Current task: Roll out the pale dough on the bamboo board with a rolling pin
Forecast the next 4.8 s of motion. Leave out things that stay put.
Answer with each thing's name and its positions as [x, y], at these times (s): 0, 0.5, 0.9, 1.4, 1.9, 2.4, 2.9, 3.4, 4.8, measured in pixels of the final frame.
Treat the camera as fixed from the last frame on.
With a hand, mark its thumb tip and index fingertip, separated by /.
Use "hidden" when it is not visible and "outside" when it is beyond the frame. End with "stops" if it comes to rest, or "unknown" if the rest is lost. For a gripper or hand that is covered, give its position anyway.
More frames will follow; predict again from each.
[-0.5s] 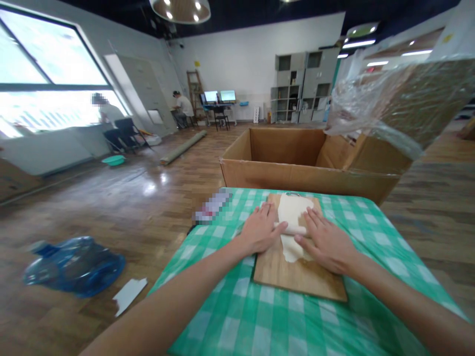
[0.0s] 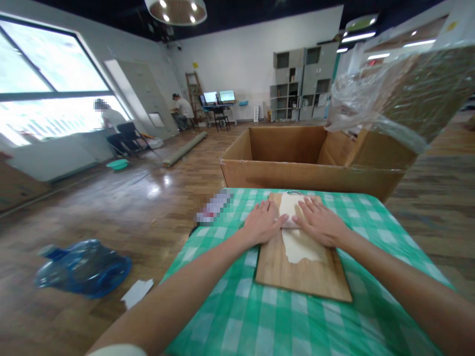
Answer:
pale wooden rolling pin: [290, 223] [289, 219] [290, 236] [290, 227] [289, 215] [289, 225] [291, 229] [294, 216] [298, 229]
left hand: [287, 219]/[279, 207] [286, 215]/[281, 200] [289, 249]/[277, 218] [288, 225]/[277, 207] [287, 202]/[277, 191] [288, 237]/[276, 212] [288, 227]/[278, 208] [290, 209]/[282, 194] [299, 235]/[286, 208]
right hand: [294, 221]/[298, 204] [293, 215]/[299, 198] [296, 261]/[302, 223] [294, 235]/[300, 210] [293, 206]/[298, 192] [293, 246]/[302, 216] [298, 236]/[300, 212] [297, 208]/[299, 197] [305, 234]/[310, 210]

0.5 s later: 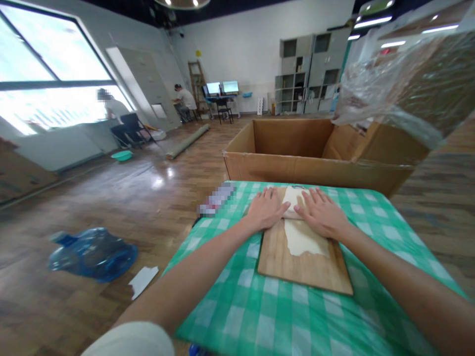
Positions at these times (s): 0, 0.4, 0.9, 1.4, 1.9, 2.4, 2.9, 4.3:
pale wooden rolling pin: [292, 214] [292, 230] [293, 221] [292, 210] [292, 219] [294, 223] [297, 211] [300, 224]
left hand: [289, 209]/[284, 195] [291, 243]/[279, 212] [291, 220]/[279, 201] [290, 196]/[279, 186] [291, 231]/[279, 206] [290, 221]/[281, 202] [293, 203]/[285, 189] [301, 229]/[289, 202]
right hand: [296, 210]/[303, 193] [298, 255]/[305, 217] [297, 229]/[303, 205] [296, 201]/[301, 187] [295, 240]/[305, 211] [301, 231]/[303, 207] [300, 203]/[302, 192] [308, 228]/[314, 205]

